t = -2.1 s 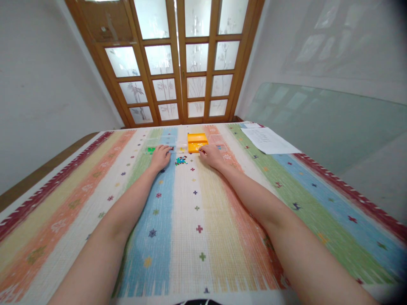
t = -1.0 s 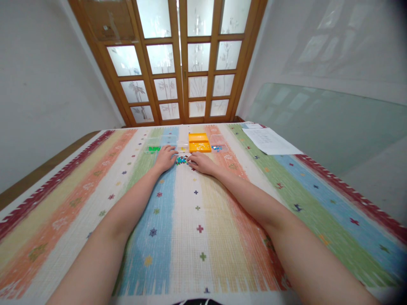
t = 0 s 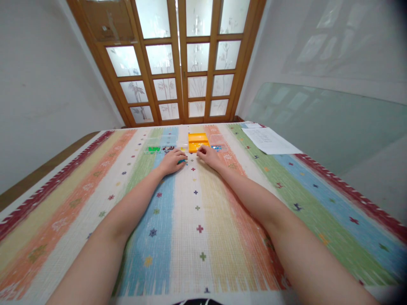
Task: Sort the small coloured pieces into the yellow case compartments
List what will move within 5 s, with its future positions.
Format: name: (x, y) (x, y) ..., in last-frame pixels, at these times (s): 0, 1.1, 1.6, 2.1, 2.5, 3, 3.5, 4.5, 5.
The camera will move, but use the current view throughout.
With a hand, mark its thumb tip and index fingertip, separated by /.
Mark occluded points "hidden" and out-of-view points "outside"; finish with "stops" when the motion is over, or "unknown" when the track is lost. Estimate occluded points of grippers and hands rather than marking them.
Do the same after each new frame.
small blue bead: hidden hidden (188, 161) (211, 145) (213, 144) hidden hidden hidden hidden
small green bead: hidden hidden hidden (184, 158) (173, 150) (155, 148) hidden hidden hidden
left hand: (185, 163)/(189, 161) (183, 162)/(186, 162) (184, 164)/(186, 164) (184, 162)/(185, 163) (173, 153)/(173, 154) (155, 148)/(154, 150) (170, 152)/(171, 152) (181, 159)/(184, 159) (182, 160)/(185, 161)
right hand: (199, 153)/(198, 154) (195, 158)/(191, 158) (189, 167)/(187, 167) (212, 146)/(210, 147) (215, 145)/(214, 147) (201, 153)/(200, 155) (191, 163)/(187, 160) (189, 165)/(186, 163) (190, 164)/(189, 165)

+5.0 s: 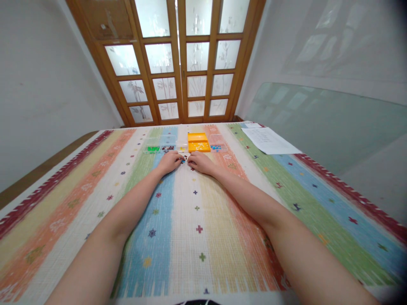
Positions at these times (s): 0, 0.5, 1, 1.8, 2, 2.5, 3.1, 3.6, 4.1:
small blue bead: (188, 160) (198, 148) (202, 147) hidden hidden hidden hidden hidden hidden
right hand: (189, 163)/(189, 165) (199, 149)/(198, 151) (204, 148)/(201, 148) (196, 155)/(193, 155) (195, 157)/(192, 156) (191, 162)/(188, 161) (190, 162)/(188, 162) (192, 159)/(190, 160) (192, 159)/(190, 160)

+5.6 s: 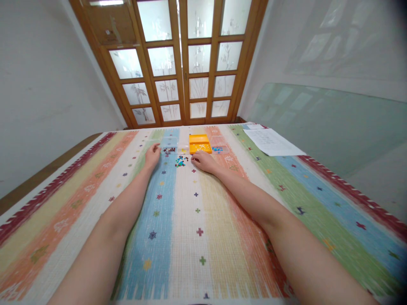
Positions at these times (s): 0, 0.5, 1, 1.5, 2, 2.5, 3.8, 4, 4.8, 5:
pile of small coloured beads: (182, 162) (186, 161) (192, 166) (186, 164) stops
small green bead: hidden hidden hidden hidden (178, 162) (177, 162) (178, 162) (178, 162) (159, 148) (154, 147)
left hand: (161, 149)/(162, 146) (187, 163)/(187, 157) (192, 167)/(200, 164) (186, 169)/(188, 163) (180, 164)/(181, 162) (177, 163)/(179, 164) (177, 164)/(178, 165) (177, 164)/(177, 165) (161, 149)/(161, 148) (156, 148)/(155, 146)
right hand: (193, 161)/(192, 163) (197, 155)/(195, 157) (199, 154)/(197, 156) (193, 165)/(191, 161) (198, 164)/(194, 162) (196, 163)/(196, 163) (204, 149)/(201, 146) (205, 148)/(203, 144) (203, 152)/(199, 151) (202, 152)/(199, 152)

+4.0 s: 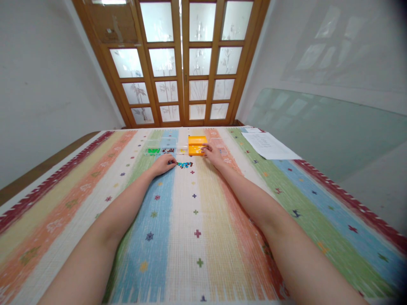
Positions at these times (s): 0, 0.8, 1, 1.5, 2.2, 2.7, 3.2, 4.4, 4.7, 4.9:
small green bead: (176, 163) (158, 148) (153, 148) hidden hidden hidden hidden hidden hidden hidden
small dark red bead: hidden hidden hidden hidden (176, 162) (175, 159) (174, 155) (164, 148) hidden hidden
left hand: (176, 165)/(176, 165) (160, 149)/(159, 148) (155, 148)/(154, 146) (156, 150)/(155, 146) (175, 163)/(177, 164) (174, 162)/(176, 162) (172, 160)/(175, 157) (163, 154)/(165, 146) (166, 152)/(165, 145) (167, 152)/(165, 144)
right hand: (204, 150)/(201, 146) (202, 153)/(198, 152) (201, 154)/(197, 153) (197, 160)/(194, 160) (194, 165)/(191, 164) stops

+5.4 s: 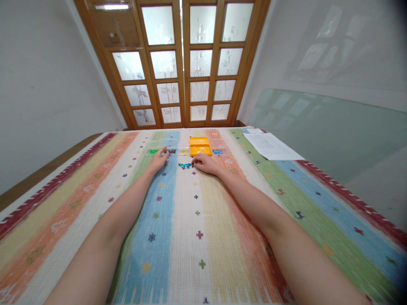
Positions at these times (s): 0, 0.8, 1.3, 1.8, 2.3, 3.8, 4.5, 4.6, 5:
small blue bead: hidden hidden (195, 160) (195, 160) (201, 152) (211, 146) hidden hidden hidden
small dark red bead: hidden hidden hidden (179, 163) (179, 162) (177, 160) (171, 152) hidden hidden
left hand: (169, 155)/(167, 146) (176, 161)/(181, 158) (179, 163)/(182, 164) (179, 164)/(182, 164) (178, 165)/(180, 166) (178, 164)/(178, 164) (169, 157)/(173, 153) (168, 156)/(171, 151) (166, 157)/(168, 149)
right hand: (196, 165)/(193, 165) (195, 165)/(194, 165) (197, 164)/(194, 165) (197, 163)/(196, 165) (203, 155)/(200, 155) (212, 148)/(209, 146) (210, 150)/(207, 149) stops

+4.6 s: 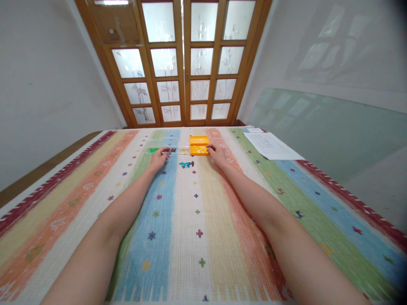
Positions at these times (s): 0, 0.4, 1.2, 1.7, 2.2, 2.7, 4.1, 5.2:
small green bead: hidden hidden (180, 164) (180, 161) (176, 156) (166, 150) (152, 150) hidden
left hand: (168, 155)/(171, 150) (166, 156)/(168, 148) (173, 158)/(178, 156) (179, 164)/(181, 164) (176, 160)/(176, 160) (165, 153)/(167, 151) (150, 152)/(152, 151) (180, 165)/(184, 164)
right hand: (210, 149)/(206, 148) (208, 150)/(205, 149) (201, 155)/(198, 156) (198, 159)/(194, 159) (198, 159)/(194, 159) (198, 159)/(194, 159) (198, 159)/(194, 160) (194, 164)/(191, 162)

